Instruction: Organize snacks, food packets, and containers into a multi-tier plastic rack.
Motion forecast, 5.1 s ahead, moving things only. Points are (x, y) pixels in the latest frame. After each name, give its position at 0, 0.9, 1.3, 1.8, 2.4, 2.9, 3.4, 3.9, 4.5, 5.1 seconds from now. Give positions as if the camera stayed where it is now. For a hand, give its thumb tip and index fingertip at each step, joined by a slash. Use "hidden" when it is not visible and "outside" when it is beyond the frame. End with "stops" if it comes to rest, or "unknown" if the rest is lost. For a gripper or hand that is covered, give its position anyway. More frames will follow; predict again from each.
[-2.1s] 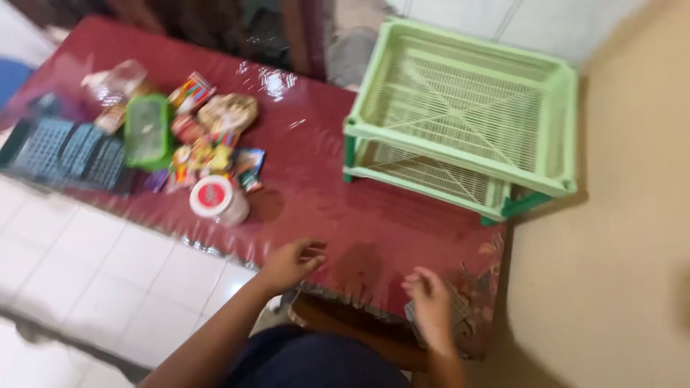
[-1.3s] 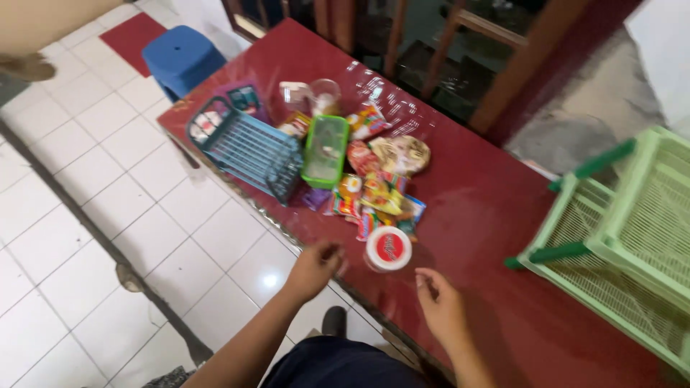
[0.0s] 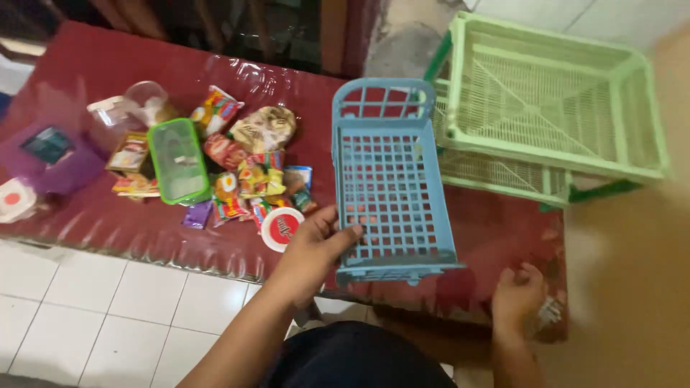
small blue plastic rack: (388, 189) (423, 227) (476, 237) (464, 229) (457, 225) (457, 227) (456, 226) (446, 231) (438, 249) (426, 252)
checked cloth: (548, 313) (526, 288) (573, 292) (478, 233) (461, 225) (474, 230) (441, 244) (456, 243) (443, 253) (406, 268)
left hand: (358, 227)/(366, 216) (444, 257)/(436, 248) (413, 215)/(408, 199) (414, 223)/(420, 185) (405, 217)/(407, 181) (409, 215)/(407, 178) (408, 214)/(408, 176) (409, 227)/(402, 190) (387, 253)/(388, 215) (384, 254)/(381, 219)
right hand: (508, 270)/(525, 266) (568, 295)/(540, 270) (574, 294)/(579, 282) (459, 256)/(458, 226) (451, 246)/(448, 217) (458, 251)/(454, 223) (421, 268)/(416, 238) (448, 263)/(444, 238) (439, 281)/(425, 258) (405, 273)/(408, 280)

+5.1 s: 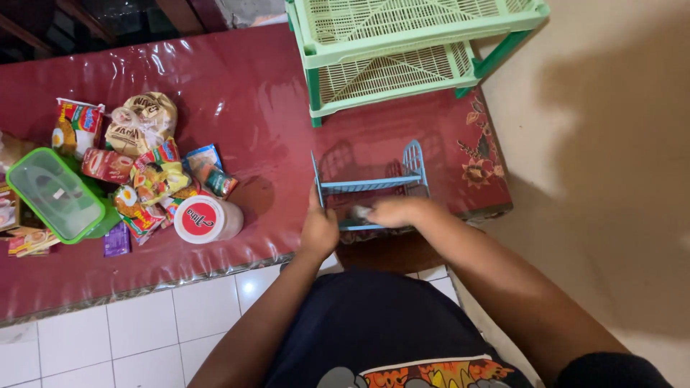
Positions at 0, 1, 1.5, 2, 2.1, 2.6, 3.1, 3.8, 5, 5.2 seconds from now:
small blue plastic rack: (371, 192) (375, 194) (352, 195) (369, 164) (390, 141) outside outside outside stops
checked cloth: (362, 213) (367, 218) (481, 165) (436, 195) (428, 200) stops
white jar with red-labelled lid: (207, 220) (207, 220) (207, 220) (207, 220) (207, 220) (207, 220) (207, 220) (207, 220) (255, 212) (319, 171)
left hand: (328, 211)/(312, 179) (331, 209)/(317, 178) (307, 221)/(296, 188) (317, 219)/(303, 176) (331, 204)/(314, 157) (368, 83)/(335, 21) (354, 74)/(325, 32) (328, 115)/(320, 79) (194, 240)/(215, 230) (216, 218)/(236, 212)
right hand: (362, 219)/(370, 222) (374, 221)/(380, 227) (505, 171)/(497, 158) (448, 175)/(430, 159) (446, 165)/(440, 157) outside outside (465, 31)/(444, 60) (259, 225)/(250, 192) (324, 178)/(339, 151)

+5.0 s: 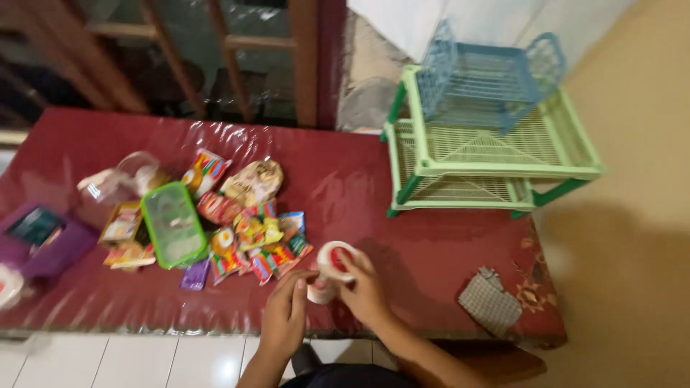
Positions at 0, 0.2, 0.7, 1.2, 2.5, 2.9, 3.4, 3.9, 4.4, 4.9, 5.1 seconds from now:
white jar with red-labelled lid: (332, 269) (398, 245) (439, 195) (428, 173) (421, 178) stops
clear round plastic jar: (142, 172) (142, 172) (142, 172) (142, 172) (142, 172) (142, 172) (114, 190) (128, 153) (379, 220) (480, 191) (484, 183)
left hand: (301, 279)/(314, 275) (322, 264)/(334, 264) (379, 243)/(385, 243) (345, 249)/(348, 248) (213, 284)/(218, 281) (141, 299)/(136, 312) (132, 200)/(83, 193) (160, 162)/(98, 142) (382, 252)/(363, 185) (405, 235)/(400, 216) (409, 238)/(406, 219)
right hand: (336, 282)/(339, 250) (406, 251)/(424, 231) (432, 201)/(467, 203) (415, 185)/(418, 174) (290, 256)/(287, 254) (253, 245)/(251, 245) (221, 239)/(217, 238) (265, 228)/(261, 224) (360, 257)/(392, 222) (451, 197)/(495, 198) (453, 192)/(498, 188)

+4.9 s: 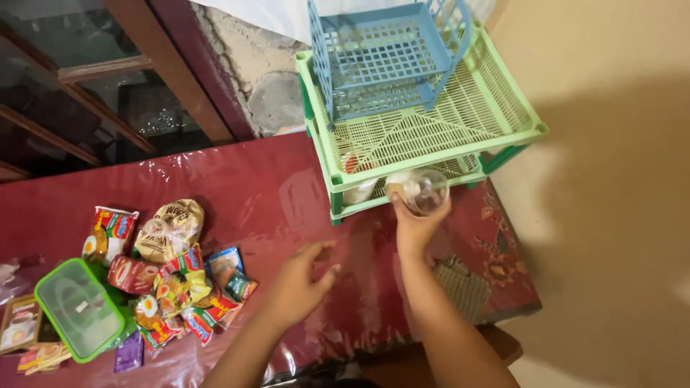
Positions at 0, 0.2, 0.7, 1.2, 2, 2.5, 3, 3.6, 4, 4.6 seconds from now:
clear round plastic jar: (420, 191) (423, 182) (419, 181) (402, 182) (404, 172) stops
left hand: (338, 269)/(332, 243) (344, 271)/(340, 246) (336, 280)/(332, 255) (325, 280)/(320, 256) (376, 228)/(372, 160) (369, 221)/(372, 162) (278, 297)/(274, 301) outside outside (7, 359)/(27, 361)
right hand: (398, 195)/(446, 187) (399, 189)/(447, 175) (396, 184)/(439, 165) (394, 192)/(421, 163) (420, 196)/(423, 187) (421, 198)/(423, 190) (405, 232)/(405, 233) (245, 298)/(248, 309) (119, 331)/(110, 333) (80, 359)/(74, 348)

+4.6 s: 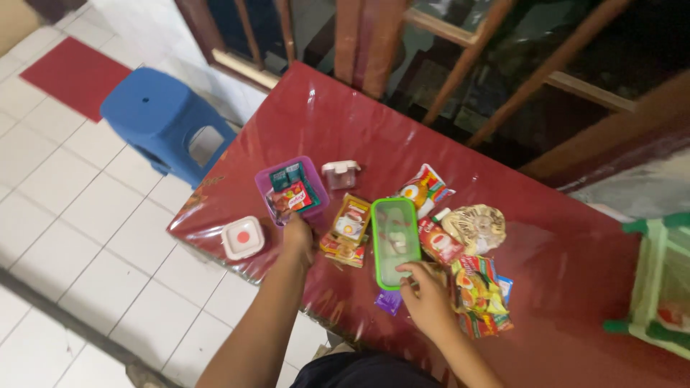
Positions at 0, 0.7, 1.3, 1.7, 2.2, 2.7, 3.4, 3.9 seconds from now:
purple tub of sachets: (291, 191) (628, 361) outside outside outside outside stops
left hand: (294, 209)/(307, 223) (563, 324)/(535, 323) outside outside outside (649, 380)/(624, 368) (487, 333)/(486, 328) (376, 293)/(377, 290)
right hand: (402, 282)/(401, 268) outside/(647, 381) outside outside outside outside (541, 353)/(535, 364) (398, 281)/(429, 239)

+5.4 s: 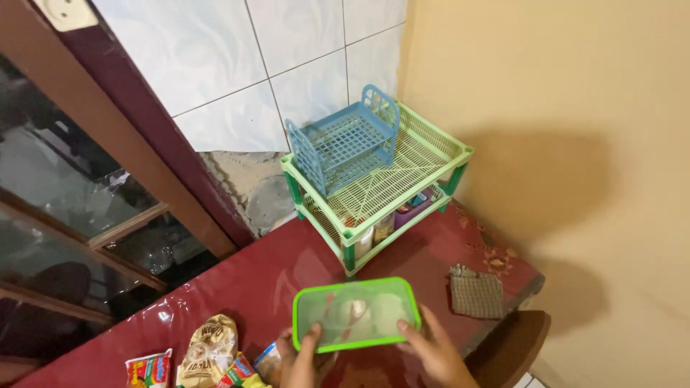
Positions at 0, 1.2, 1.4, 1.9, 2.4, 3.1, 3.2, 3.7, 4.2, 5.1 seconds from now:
green lidded food container: (356, 315) (420, 142) (416, 135) (398, 149) (409, 165) stops
yellow-brown carton: outside outside outside outside outside outside outside outside outside (358, 246)
left hand: (313, 325)/(298, 328) (362, 236)/(362, 231) (359, 239)/(360, 234) (366, 239)/(367, 233) (319, 320)/(319, 315) outside outside outside outside (359, 286)/(318, 246)
right hand: (406, 324)/(408, 305) (434, 154)/(456, 157) (427, 147)/(446, 152) (396, 159)/(414, 166) (402, 248)/(396, 235) outside outside outside outside/(206, 372) (374, 245)/(377, 224)

